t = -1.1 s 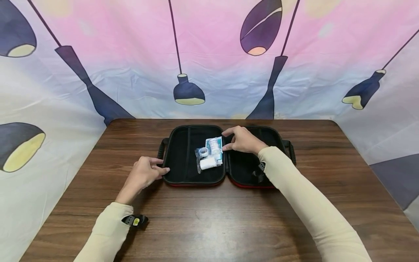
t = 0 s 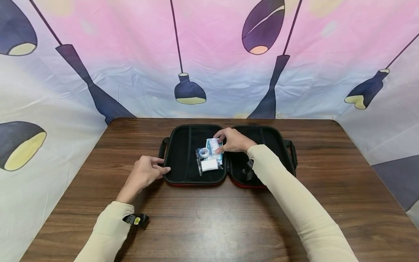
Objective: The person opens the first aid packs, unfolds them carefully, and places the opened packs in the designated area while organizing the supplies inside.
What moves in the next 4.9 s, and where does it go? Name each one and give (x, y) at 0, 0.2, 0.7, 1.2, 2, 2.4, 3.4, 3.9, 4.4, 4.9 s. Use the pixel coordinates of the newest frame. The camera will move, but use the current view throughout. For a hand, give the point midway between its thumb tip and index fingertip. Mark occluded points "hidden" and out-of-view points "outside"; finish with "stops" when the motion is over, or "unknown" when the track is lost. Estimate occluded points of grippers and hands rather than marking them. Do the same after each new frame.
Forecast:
bandage roll in printed wrapper: (215, 146) (216, 144) (230, 138) (253, 138) (272, 140) (269, 140) (262, 141) stops
right hand: (209, 144) (211, 142) (226, 137) (249, 137) (267, 139) (265, 139) (261, 140) (260, 140) (262, 138) (255, 141)

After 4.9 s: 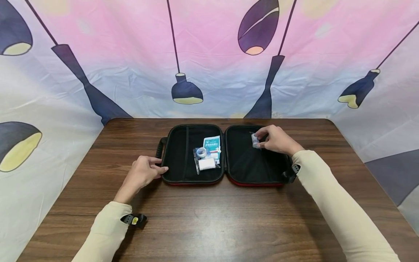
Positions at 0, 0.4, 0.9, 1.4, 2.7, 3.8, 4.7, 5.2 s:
white gauze roll in clear wrapper: (206, 164) (206, 164) (206, 164) (207, 164) (237, 147) (273, 144) (267, 147) (270, 148)
right hand: (251, 140) (233, 149) (211, 158) (203, 162) (236, 148) (272, 145) (266, 152) (268, 151)

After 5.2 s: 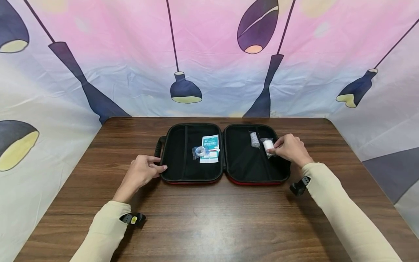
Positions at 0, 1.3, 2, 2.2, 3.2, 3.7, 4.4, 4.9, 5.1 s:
white gauze roll in clear wrapper: (268, 147) (260, 149) (257, 149) stops
right hand: (267, 151) (261, 149) (260, 150) (261, 150) (226, 150) (204, 148) (197, 150) stops

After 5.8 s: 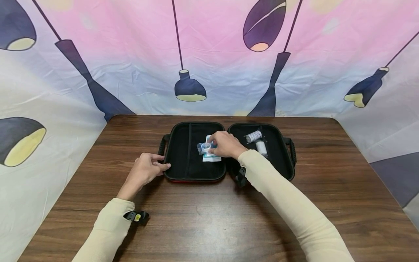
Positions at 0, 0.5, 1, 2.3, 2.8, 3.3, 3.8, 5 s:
wrapped medical tape roll: (206, 147) (218, 141) (243, 145) (280, 157) (274, 159) (271, 160) (266, 161) (264, 161)
right hand: (202, 148) (214, 143) (241, 147) (279, 159) (273, 161) (270, 162) (268, 162) (277, 153)

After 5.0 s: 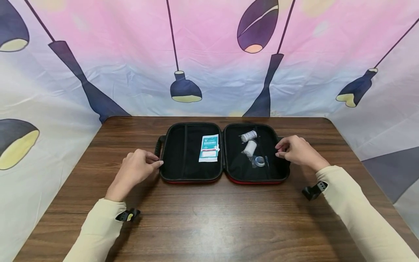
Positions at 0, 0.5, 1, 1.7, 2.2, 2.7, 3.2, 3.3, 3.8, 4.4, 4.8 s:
teal and white dressing packet: (209, 148) (209, 148) (209, 148) (210, 148) (211, 147) (208, 145) (198, 136) (194, 135) (176, 136) (177, 139) (185, 142)
left hand: (155, 161) (175, 152) (192, 150) (199, 153) (199, 152) (196, 146) (185, 136) (181, 135) (162, 137) (164, 139) (171, 140)
right hand: (272, 153) (278, 153) stops

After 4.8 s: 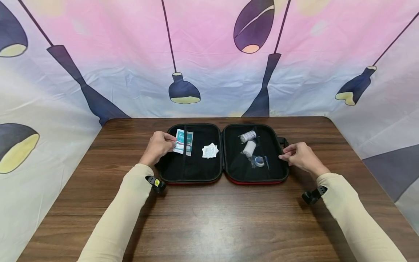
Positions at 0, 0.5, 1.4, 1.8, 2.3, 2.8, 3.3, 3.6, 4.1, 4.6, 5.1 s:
teal and white dressing packet: (183, 143) (189, 143) (193, 143) stops
small white wipe sachets: (210, 151) (210, 151) (210, 151) (210, 151) (210, 151) (210, 151) (212, 151) (212, 151) (211, 151) (209, 150) (199, 147)
left hand: (170, 142) (176, 144) (176, 141) (188, 146) (198, 148) (200, 149) (202, 150) (202, 150) (201, 151) (198, 148) (185, 140)

